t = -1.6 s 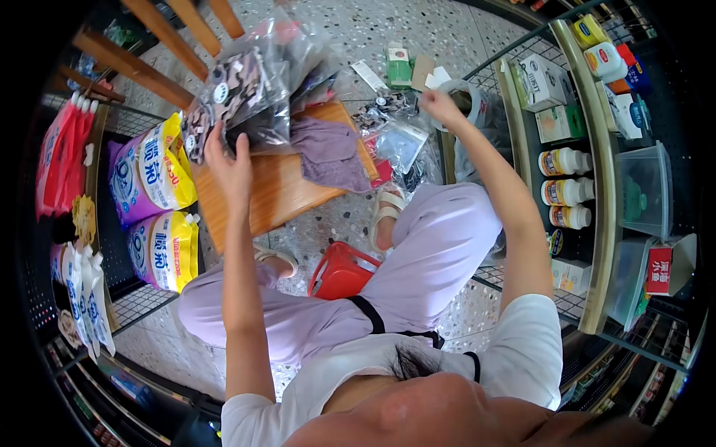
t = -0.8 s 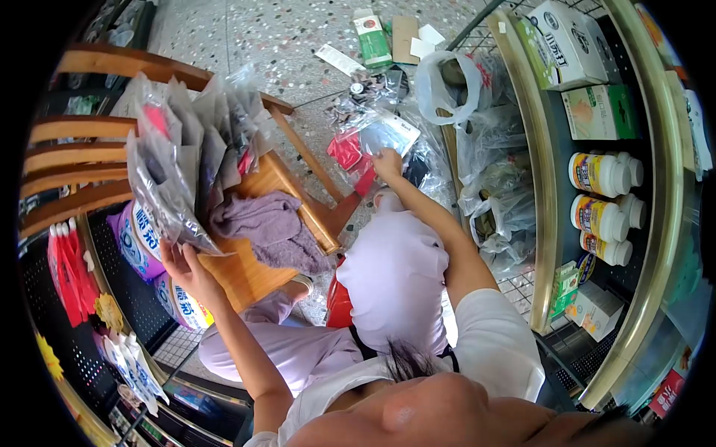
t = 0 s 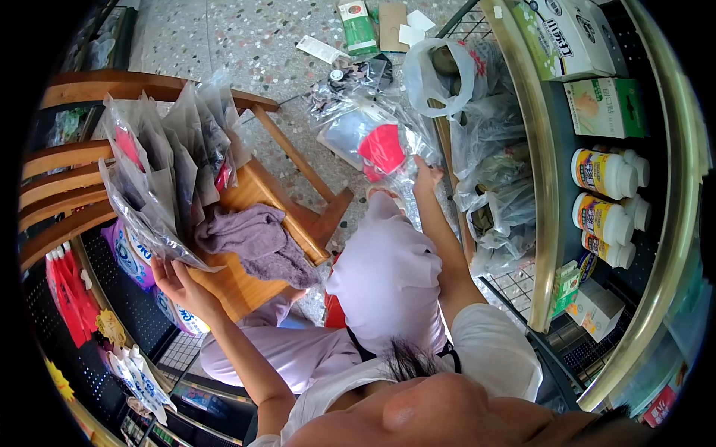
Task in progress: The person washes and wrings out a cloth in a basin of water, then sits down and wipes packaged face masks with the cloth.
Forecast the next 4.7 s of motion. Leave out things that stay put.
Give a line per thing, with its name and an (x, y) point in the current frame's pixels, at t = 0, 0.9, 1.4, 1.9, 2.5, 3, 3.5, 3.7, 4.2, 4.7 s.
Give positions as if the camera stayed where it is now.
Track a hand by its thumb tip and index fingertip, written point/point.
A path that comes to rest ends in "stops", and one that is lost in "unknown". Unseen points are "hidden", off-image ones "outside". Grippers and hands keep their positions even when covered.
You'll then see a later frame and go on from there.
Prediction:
light blue mask in white packet: (347, 134) (347, 134) (347, 134) (347, 134) (347, 134) (347, 134) (347, 134) (347, 134) (352, 131) (364, 68)
bunch of mask packets with pink mask on top: (392, 150) (385, 124) (170, 305) (117, 174) (114, 182) (106, 168) stops
bunch of dark mask packets: (352, 85) (352, 85) (352, 85) (352, 85) (352, 85) (352, 85) (352, 85) (352, 85) (343, 80) (312, 96)
left hand: (174, 264)/(154, 257) (175, 269)/(157, 261) (169, 274)/(161, 260) (181, 276)/(165, 263) (176, 286)/(164, 279) (199, 306)/(182, 306) (350, 64)/(347, 46) (369, 53)/(352, 44) (337, 84)/(306, 94) (322, 92)/(285, 106)
right hand: (416, 155)/(430, 160) (440, 135)/(444, 123) (213, 327)/(194, 256) (114, 180)/(128, 143) (104, 161)/(143, 68) (357, 95)/(365, 83) (343, 106)/(386, 102) (334, 115)/(380, 98) (363, 146)/(374, 146) (382, 83)/(390, 78)

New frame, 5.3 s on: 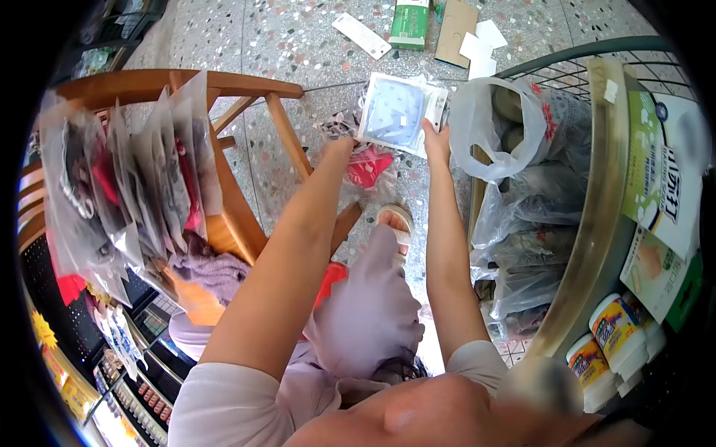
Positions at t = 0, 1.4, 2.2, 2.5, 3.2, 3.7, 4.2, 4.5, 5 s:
purple cloth: (213, 272) (213, 272) (213, 272) (213, 272) (213, 272) (228, 285) (192, 340) (185, 339) (171, 296)
light blue mask in white packet: (401, 113) hidden (61, 267) (66, 283) (119, 339) (180, 341) (178, 345) (174, 324) (180, 344)
bunch of dark mask packets: (352, 136) hidden hidden (46, 140) (72, 159) stops
left hand: (351, 136)/(347, 141) (41, 237)/(44, 219) (69, 279)/(75, 254) (76, 261)/(78, 238) (132, 344)/(128, 328) (197, 338)/(199, 329) (200, 337)/(211, 337) (212, 329)/(218, 328) (202, 333)/(221, 335)

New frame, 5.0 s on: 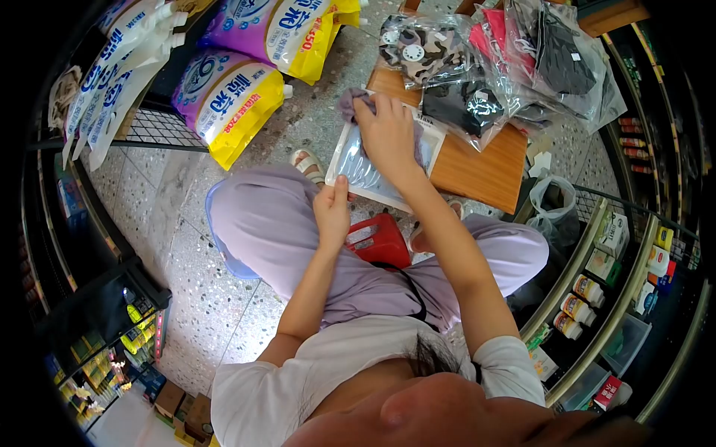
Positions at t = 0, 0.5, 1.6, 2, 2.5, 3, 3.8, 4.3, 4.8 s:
purple cloth: (360, 108) (366, 101) (401, 141) (448, 162) (363, 130) (412, 111) (417, 131) (347, 157) (367, 141)
light blue mask in white packet: (377, 160) (384, 164) (397, 199) (391, 185) (373, 168) (372, 166) (336, 163) (374, 126) (360, 128)
left hand: (340, 177)/(351, 196) (317, 169)/(341, 166) (360, 165)/(364, 173) (347, 156)/(354, 165) (330, 149)/(337, 159) (329, 151)/(337, 160) (277, 166)/(292, 168) (324, 157)/(336, 159) (344, 171)/(354, 188)
right hand: (364, 120)/(359, 103) (365, 109)/(365, 92) (410, 160)/(407, 142) (454, 175)/(459, 160) (368, 149)/(363, 129) (413, 122)/(414, 111) (424, 141)/(428, 125) (358, 178)/(353, 158) (376, 157)/(376, 136)

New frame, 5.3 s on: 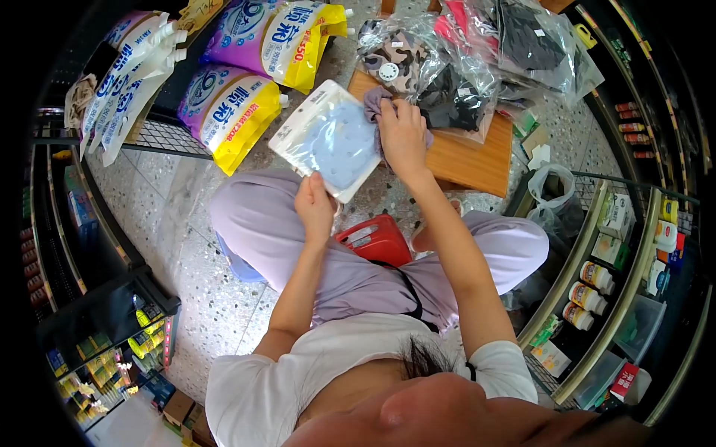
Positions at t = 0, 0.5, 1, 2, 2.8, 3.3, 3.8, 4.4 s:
purple cloth: (381, 108) (388, 139) (453, 153) (329, 137) (370, 91) (389, 107) (415, 141) (356, 189)
light blue mask in white packet: (330, 141) (321, 139) (362, 131) (370, 128) (356, 142) (356, 137) (363, 137) (366, 132)
left hand: (316, 174)/(327, 187) (342, 152)/(336, 166) (420, 121)/(405, 129) (335, 161)/(337, 163) (337, 155)/(339, 170) (336, 153)/(339, 170) (335, 155)/(341, 170) (336, 156)/(344, 165)
right hand: (379, 120)/(384, 103) (395, 141)/(400, 126) (460, 160)/(464, 148) (335, 148)/(327, 133) (373, 97)/(369, 85) (390, 119)/(389, 104) (415, 156)/(419, 140) (362, 205)/(359, 189)

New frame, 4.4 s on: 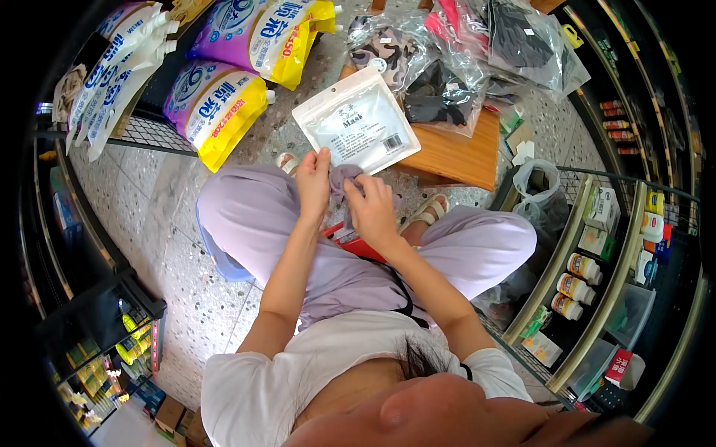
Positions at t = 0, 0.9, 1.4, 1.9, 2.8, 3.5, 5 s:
purple cloth: (346, 182) (316, 135) (343, 98) (362, 102) (384, 123) stops
light blue mask in white packet: (356, 125) (353, 121) (339, 134) (331, 155) (533, 148) (583, 283) (477, 179)
left hand: (325, 149)/(333, 158) (326, 168)/(347, 172) (330, 168)/(337, 184) (302, 184)/(309, 201) (474, 210)/(494, 185) (491, 205)/(500, 192) (442, 166)/(444, 156)
right hand: (352, 198)/(349, 182) (320, 147)/(311, 134) (347, 105)/(341, 93) (368, 110)/(363, 98) (498, 190)/(506, 171) (570, 292)/(571, 289) (463, 187)/(460, 184)

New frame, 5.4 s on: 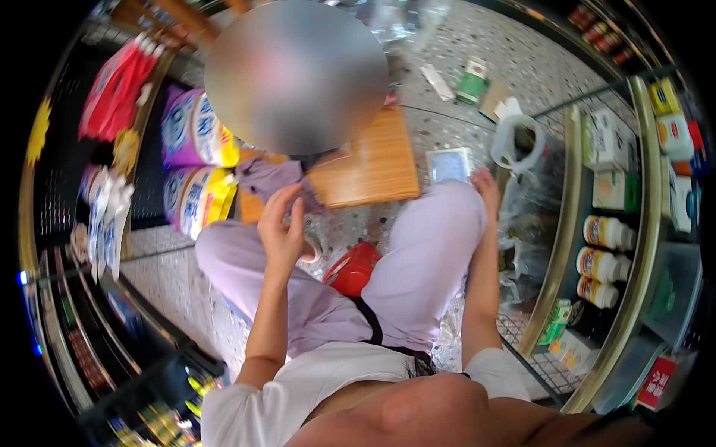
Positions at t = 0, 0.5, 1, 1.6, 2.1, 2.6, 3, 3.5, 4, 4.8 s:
purple cloth: (274, 180) (279, 188) (275, 177) (297, 194) (304, 200) (294, 198) (304, 191) (351, 179) (302, 183) (243, 202)
dark mask in clear packet: (329, 18) (329, 18) (329, 18) (329, 18) (336, 17) (295, 40) (292, 31) (238, 153) (268, 203) (267, 194)
left hand: (298, 200)/(297, 189) (236, 183)/(237, 172) (224, 185)/(227, 176) (243, 142)/(251, 134) (299, 68)/(304, 76) (243, 89)/(255, 87) (235, 73)/(245, 71) (192, 191)/(193, 186) (224, 213)/(231, 208) (229, 223)/(231, 216)
right hand: (476, 178)/(477, 170) (281, 215)/(270, 190) (258, 214)/(244, 189) (288, 224)/(273, 208) (289, 224)/(272, 207) (288, 223)/(273, 208) (301, 213)/(285, 197) (332, 195)/(335, 174) (276, 206)/(268, 188) (235, 224)/(216, 219)

